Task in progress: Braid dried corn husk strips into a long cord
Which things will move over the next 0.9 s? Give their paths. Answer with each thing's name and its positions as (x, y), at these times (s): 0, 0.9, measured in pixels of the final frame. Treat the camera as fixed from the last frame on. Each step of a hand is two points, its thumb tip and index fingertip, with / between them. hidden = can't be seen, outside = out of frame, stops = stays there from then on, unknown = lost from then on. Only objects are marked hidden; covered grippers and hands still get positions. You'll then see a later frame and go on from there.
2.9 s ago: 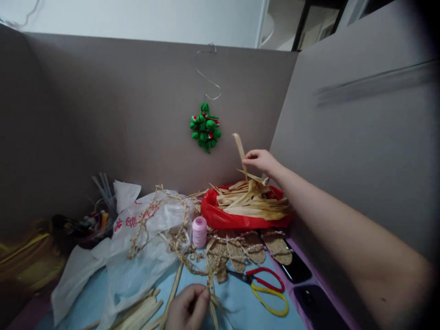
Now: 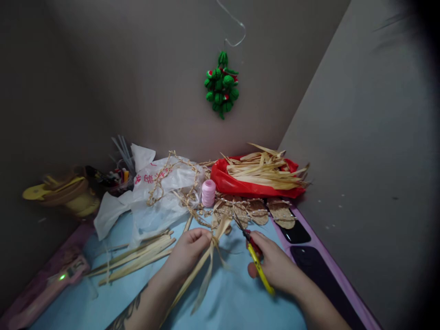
left hand: (214, 234)/(212, 244) (216, 243)/(212, 253)
right hand: (250, 266)/(250, 253) (258, 259)/(254, 268)

